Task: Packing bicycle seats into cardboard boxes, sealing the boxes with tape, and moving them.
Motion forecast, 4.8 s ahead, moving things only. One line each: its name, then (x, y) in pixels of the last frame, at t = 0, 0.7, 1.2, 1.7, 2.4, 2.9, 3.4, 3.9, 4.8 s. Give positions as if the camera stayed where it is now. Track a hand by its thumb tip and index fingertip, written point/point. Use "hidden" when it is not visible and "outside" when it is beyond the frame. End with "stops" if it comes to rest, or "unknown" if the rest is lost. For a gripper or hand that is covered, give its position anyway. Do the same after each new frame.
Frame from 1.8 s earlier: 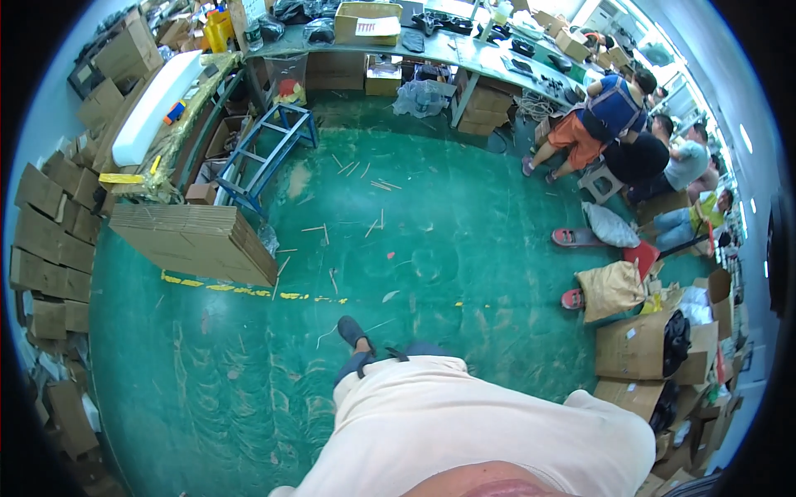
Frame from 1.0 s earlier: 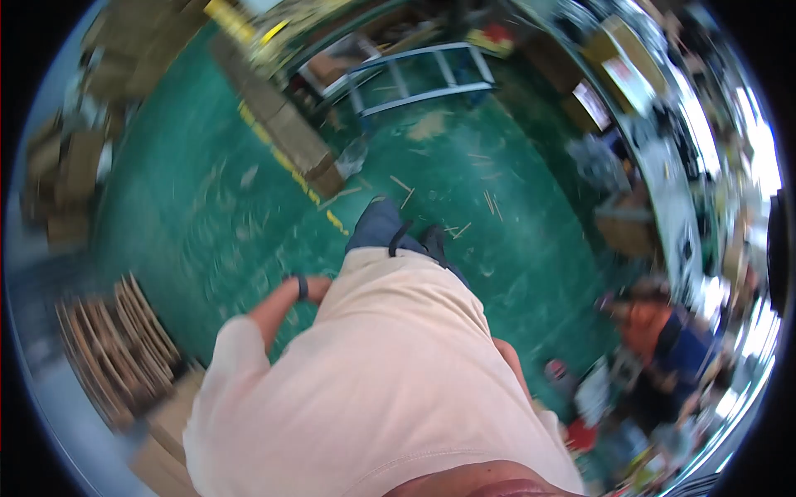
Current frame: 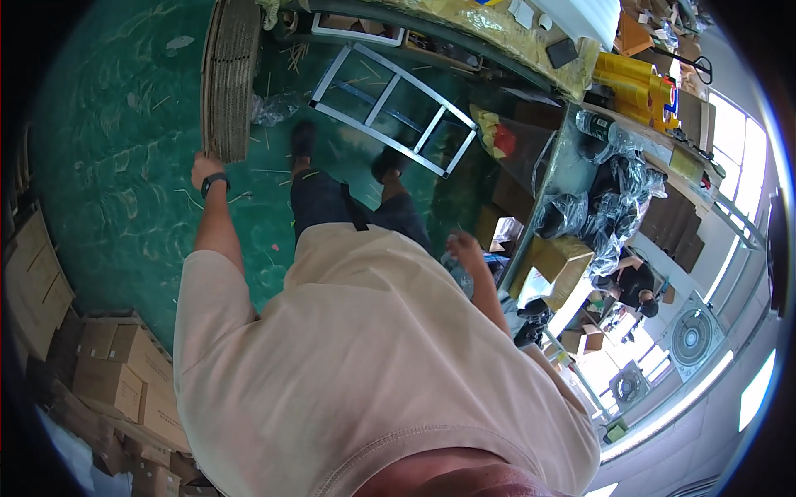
long brown cardboard box: (209, 77) (278, 239) (443, 431) (533, 355) (452, 239) (502, 197) (475, 136) (464, 121) (468, 123)
left hand: (210, 150)/(205, 155) (301, 301)/(290, 306) outside/(376, 472) outside (368, 309)/(351, 296) (378, 280)/(348, 282) (366, 212)/(344, 164) (428, 229)/(403, 201) (468, 132)/(462, 92)
right hand: (450, 238)/(450, 230) (496, 174)/(495, 164) (471, 237)/(463, 216) (612, 199)/(618, 188) (535, 224)/(520, 208) (620, 137)/(625, 128) (577, 128)/(577, 113) (534, 114)/(540, 107) outside

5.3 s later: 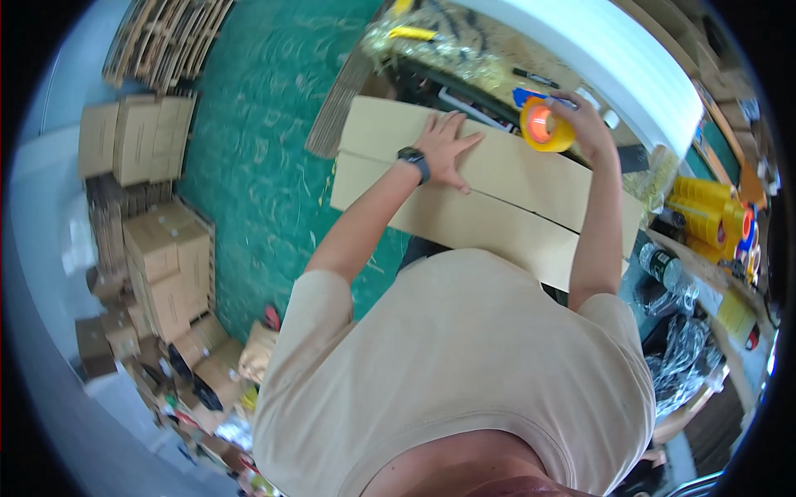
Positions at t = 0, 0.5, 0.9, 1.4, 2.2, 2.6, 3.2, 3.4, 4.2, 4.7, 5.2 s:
long brown cardboard box: (479, 193) (481, 202) (481, 195) (499, 193) (487, 181) (487, 181) (485, 182) (477, 189) (519, 213) (517, 209) (475, 192)
orange and blue tape dispenser: (544, 121) (548, 124) (463, 297) (482, 288) (559, 319) (409, 190) (403, 162) (456, 183) (632, 265) (625, 278) (556, 261)
left hand: (465, 189)/(481, 134) (467, 198)/(485, 145) (467, 186)/(481, 136) (468, 186)/(482, 140) (495, 301)/(510, 266) (317, 147)/(316, 141) (373, 123)/(366, 141) (363, 125)/(351, 140) (560, 195)/(523, 174) (556, 195)/(521, 173) (543, 252)/(549, 230)
right hand: (549, 101)/(551, 99) (527, 98)/(535, 112) (458, 286)/(474, 279) (478, 277)/(491, 270) (558, 343)/(561, 326) (415, 208)/(402, 186) (401, 173)/(402, 158) (458, 200)/(456, 181) (633, 281)/(630, 265) (613, 274)/(616, 263) (562, 283)/(562, 258)

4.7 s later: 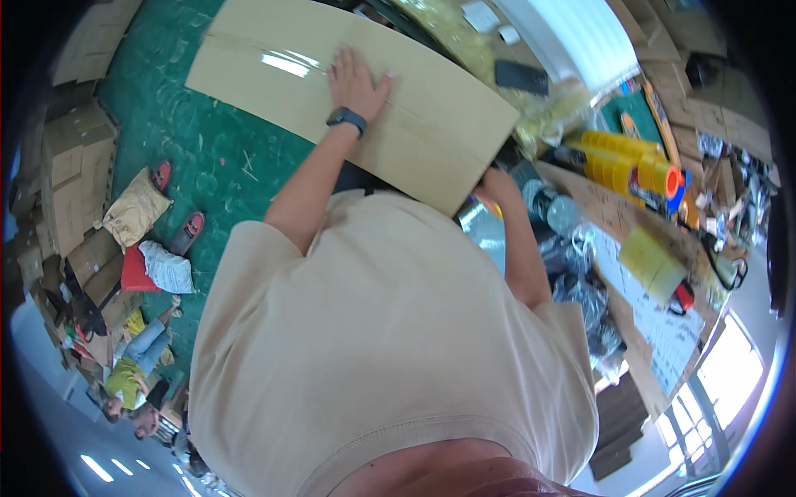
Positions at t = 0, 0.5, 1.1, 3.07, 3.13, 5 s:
long brown cardboard box: (361, 99) (319, 78) (319, 78) (348, 93) (344, 95) (378, 67)
orange and blue tape dispenser: (489, 199) (323, 88) (220, 31) (561, 100) stops
left hand: (391, 71)/(352, 45) (302, 77)/(332, 67) (207, 26)/(215, 29) (227, 22)/(221, 38) (224, 22)/(218, 38) (263, 48)/(265, 46)
right hand: (473, 190)/(480, 181) (329, 120)/(320, 78) (214, 41)/(222, 27) (506, 149)/(514, 168) (496, 159)/(500, 179) (358, 236)/(360, 236)

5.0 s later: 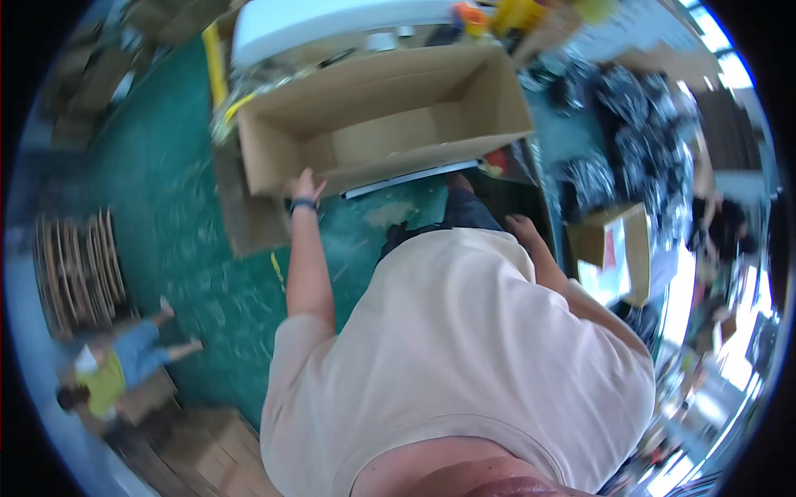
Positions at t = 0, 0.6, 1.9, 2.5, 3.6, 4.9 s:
long brown cardboard box: (386, 118) (382, 137) (382, 137) (382, 137) (382, 137) (397, 106)
black bicycle seat in plastic bag: (585, 184) (592, 193) (521, 108) (459, 58) (316, 134) (344, 141)
black bicycle seat in plastic bag: (573, 84) (573, 84) (573, 84) (584, 151) (367, 153) (390, 132)
left hand: (309, 166)/(305, 171) (464, 161)/(457, 150) (543, 154)/(523, 148) (491, 106)/(464, 98) (343, 161)/(337, 167) (436, 120)/(431, 130)
right hand: (505, 218)/(505, 220) (571, 191)/(594, 221) (602, 113)/(610, 111) (582, 171)/(578, 176) (378, 140)/(363, 137) (507, 103)/(509, 85)

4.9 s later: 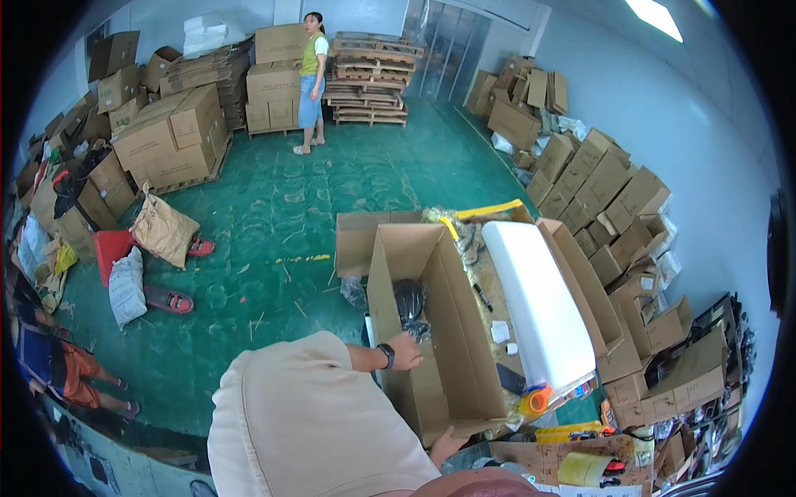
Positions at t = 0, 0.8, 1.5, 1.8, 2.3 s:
right hand: (451, 427)/(472, 429) (450, 427)/(471, 430) outside outside outside

